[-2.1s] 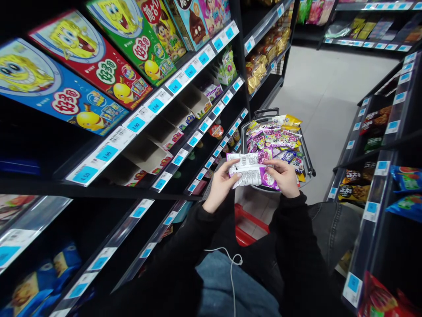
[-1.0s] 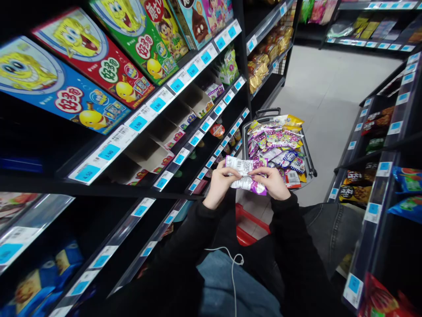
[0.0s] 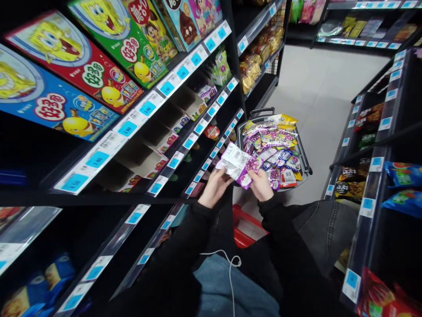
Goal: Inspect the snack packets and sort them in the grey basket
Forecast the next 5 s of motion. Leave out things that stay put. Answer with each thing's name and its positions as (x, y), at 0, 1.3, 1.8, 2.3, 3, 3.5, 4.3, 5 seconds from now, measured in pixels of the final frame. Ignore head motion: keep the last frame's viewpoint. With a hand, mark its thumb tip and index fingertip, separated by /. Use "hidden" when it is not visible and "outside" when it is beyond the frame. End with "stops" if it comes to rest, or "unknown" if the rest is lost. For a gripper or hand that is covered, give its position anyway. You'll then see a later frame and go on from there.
purple grape candy packet: (239, 165) (248, 150) (248, 152) (248, 152) hidden hidden hidden hidden
purple grape candy packet: hidden hidden hidden (199, 84) (249, 158) (250, 160) (241, 152) (249, 160)
left hand: (226, 167)/(228, 164) (247, 140)/(237, 140) (205, 94)/(202, 95) (195, 79)/(192, 78) (239, 144)/(230, 145) (246, 163)/(245, 146) (231, 165)/(225, 152) (234, 170)/(216, 147)
right hand: (245, 168)/(242, 167) (254, 181)/(255, 181) (255, 181)/(256, 182) (257, 180)/(258, 181) (276, 152)/(254, 152) (262, 168)/(260, 155) (248, 168)/(254, 161) (258, 169)/(266, 148)

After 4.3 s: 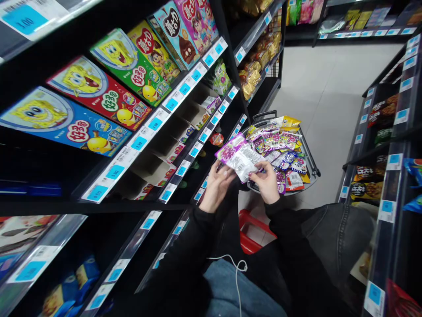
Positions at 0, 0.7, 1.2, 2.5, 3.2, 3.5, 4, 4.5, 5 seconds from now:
purple grape candy packet: (240, 158) (248, 166) (249, 171) (245, 177) (246, 181) (245, 181) (247, 179) (250, 178) (257, 211)
left hand: (230, 172)/(225, 159) (233, 177)/(216, 154) (239, 184)/(237, 169) (238, 181)/(239, 177) (236, 177)/(224, 159) (229, 173)/(234, 175) (224, 170)/(234, 172) (228, 172)/(240, 171) (250, 213)/(266, 208)
right hand: (248, 174)/(254, 166) (257, 174)/(265, 152) (263, 175)/(261, 158) (261, 175)/(257, 176) (261, 175)/(270, 168) (260, 174)/(268, 161) (264, 169)/(265, 175) (265, 169)/(266, 177) (274, 187)/(268, 188)

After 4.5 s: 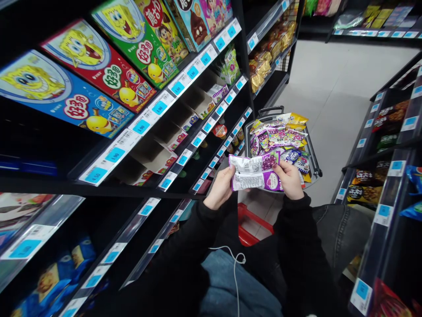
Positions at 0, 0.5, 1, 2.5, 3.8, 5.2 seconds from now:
purple grape candy packet: (256, 173) (262, 205) (259, 188) (264, 182) (255, 173) (258, 171)
left hand: (234, 164)/(245, 164) (255, 207)/(270, 204) (256, 201)/(259, 182) (252, 181)/(250, 167) (245, 176)/(246, 173) (257, 172)/(256, 167)
right hand: (272, 165)/(272, 172) (282, 183)/(274, 184) (268, 178)/(266, 180) (278, 173)/(270, 158) (261, 173)/(261, 174) (269, 164)/(264, 160)

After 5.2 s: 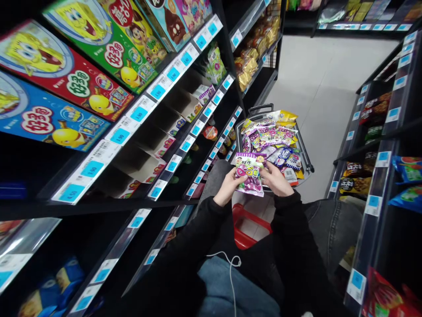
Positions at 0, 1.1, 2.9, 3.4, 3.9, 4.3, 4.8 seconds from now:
purple grape candy packet: (249, 173) (255, 143) hidden hidden hidden hidden hidden
purple grape candy packet: hidden (206, 86) hidden outside outside (162, 311) (203, 259)
left hand: (248, 175)/(247, 169) (266, 147)/(264, 136) unknown
right hand: (259, 166)/(255, 162) (262, 166)/(259, 166) (259, 156)/(241, 164) (358, 298)/(264, 220) unknown

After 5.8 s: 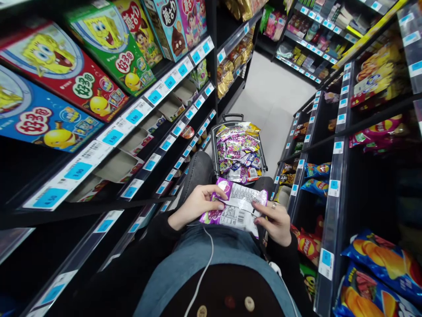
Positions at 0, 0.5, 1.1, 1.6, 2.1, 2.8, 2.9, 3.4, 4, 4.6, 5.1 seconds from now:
purple grape candy packet: (236, 207) (237, 203) (236, 206) (237, 201) (239, 206) (238, 202) (255, 179) (236, 201) (236, 202) (233, 200) (232, 206)
left hand: (226, 206)/(225, 200) (227, 199)/(223, 203) (227, 200)/(223, 204) (225, 200)/(228, 200) (231, 199)/(226, 189) (219, 184)/(223, 183) (216, 182)/(226, 179) (227, 210)/(236, 196) (221, 189)/(228, 197) (212, 179)/(223, 184) (216, 188)/(215, 199)
right hand: (254, 217)/(251, 205) (265, 202)/(259, 204) (266, 202)/(261, 208) (252, 211)/(254, 209) (258, 208)/(263, 207) (262, 205)/(260, 211) (255, 205)/(251, 203) (253, 192)/(256, 178) (249, 206)/(249, 200) (244, 206)/(239, 202) (242, 209)/(237, 206)

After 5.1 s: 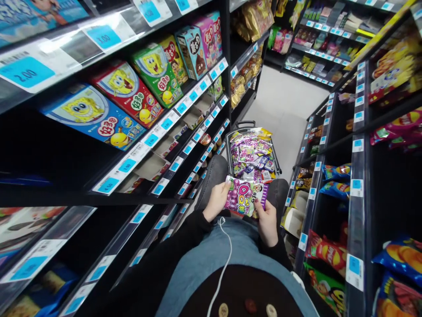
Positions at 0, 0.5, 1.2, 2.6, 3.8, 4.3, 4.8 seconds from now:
purple grape candy packet: (246, 197) (247, 208) (246, 188) hidden hidden hidden hidden
left hand: (232, 180)/(231, 192) (240, 202)/(247, 195) (239, 184)/(234, 181) unknown
right hand: (255, 200)/(251, 199) (267, 209)/(257, 206) (253, 187)/(251, 191) (259, 178)/(258, 172) (262, 148)/(263, 143) (264, 148)/(265, 146) (263, 147)/(262, 147)

